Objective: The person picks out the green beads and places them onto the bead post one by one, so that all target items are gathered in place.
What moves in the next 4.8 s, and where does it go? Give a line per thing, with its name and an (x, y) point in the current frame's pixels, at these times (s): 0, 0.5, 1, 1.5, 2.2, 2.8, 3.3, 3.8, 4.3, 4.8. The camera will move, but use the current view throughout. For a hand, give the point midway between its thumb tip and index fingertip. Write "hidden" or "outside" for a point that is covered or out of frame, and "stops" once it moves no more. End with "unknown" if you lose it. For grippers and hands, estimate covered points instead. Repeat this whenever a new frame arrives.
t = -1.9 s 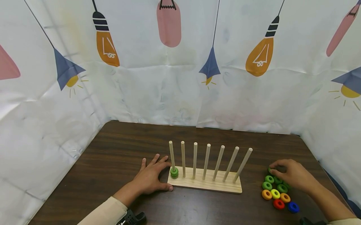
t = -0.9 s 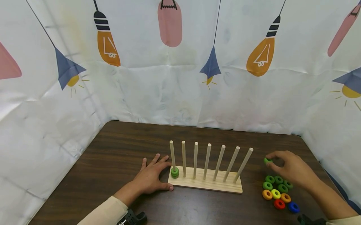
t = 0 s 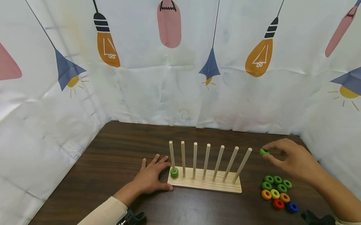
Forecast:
green ring bead: (265, 152) (264, 148) (260, 145) (256, 144) (247, 145) (237, 145) (230, 144) (224, 144) (218, 144) (214, 144)
right hand: (261, 156) (261, 152) (258, 149) (251, 149) (242, 149) (230, 148) (225, 148) (219, 148) (214, 148) (209, 148)

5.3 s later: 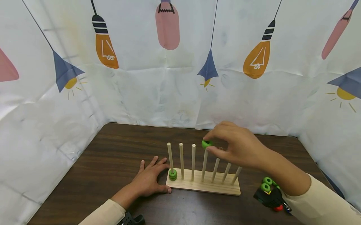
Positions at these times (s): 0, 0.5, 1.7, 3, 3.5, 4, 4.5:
green ring bead: (207, 144) (202, 143) (189, 142) (170, 141) (172, 169) stops
right hand: (201, 149) (195, 146) (181, 145) (162, 144) (164, 145) (193, 140) (225, 136)

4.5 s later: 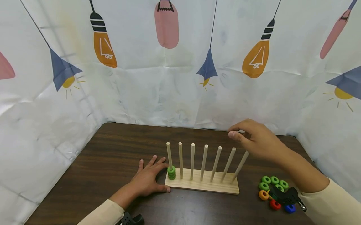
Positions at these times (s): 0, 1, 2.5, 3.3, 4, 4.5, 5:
green ring bead: (266, 180) (266, 180) (264, 173) (260, 158) (258, 151) (255, 147) (247, 147)
right hand: (224, 135) (256, 168) (260, 178) (257, 164) (255, 157) (252, 153) (243, 152)

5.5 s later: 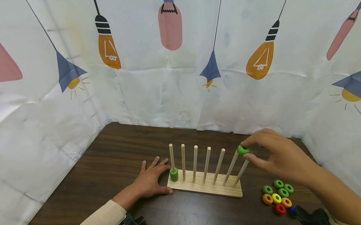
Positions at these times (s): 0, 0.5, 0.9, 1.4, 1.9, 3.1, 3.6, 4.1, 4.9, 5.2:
green ring bead: (243, 149) (237, 149) (232, 149) (225, 148) (220, 148) (208, 146) (200, 145) (194, 144) (183, 143) (179, 143)
right hand: (241, 155) (234, 154) (228, 153) (222, 153) (216, 152) (203, 150) (196, 149) (189, 148) (177, 146) (172, 146)

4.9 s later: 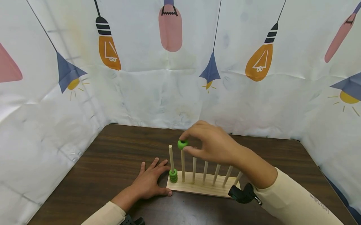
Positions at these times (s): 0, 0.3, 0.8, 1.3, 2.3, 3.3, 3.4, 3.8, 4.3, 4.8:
green ring bead: (183, 144) (178, 144) (171, 144) (173, 169) stops
green ring bead: (267, 190) (267, 190) (267, 190) (267, 190) (267, 190) (267, 190) (267, 190) (265, 190) (264, 188) (261, 186)
right hand: (177, 147) (172, 147) (164, 147) (172, 148) (230, 148) (259, 180) (261, 184) (261, 197) (260, 194) (257, 192)

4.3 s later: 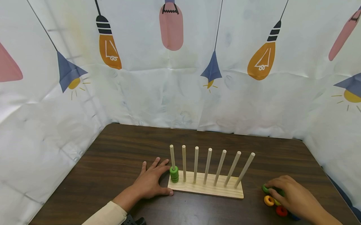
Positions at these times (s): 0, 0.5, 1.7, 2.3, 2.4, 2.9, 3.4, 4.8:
green ring bead: (266, 189) (263, 186) (265, 166) (265, 159) (264, 157) (262, 153) (257, 151) (233, 151)
right hand: (263, 195) (259, 192) (261, 171) (261, 163) (261, 162) (257, 157) (252, 154) (226, 153)

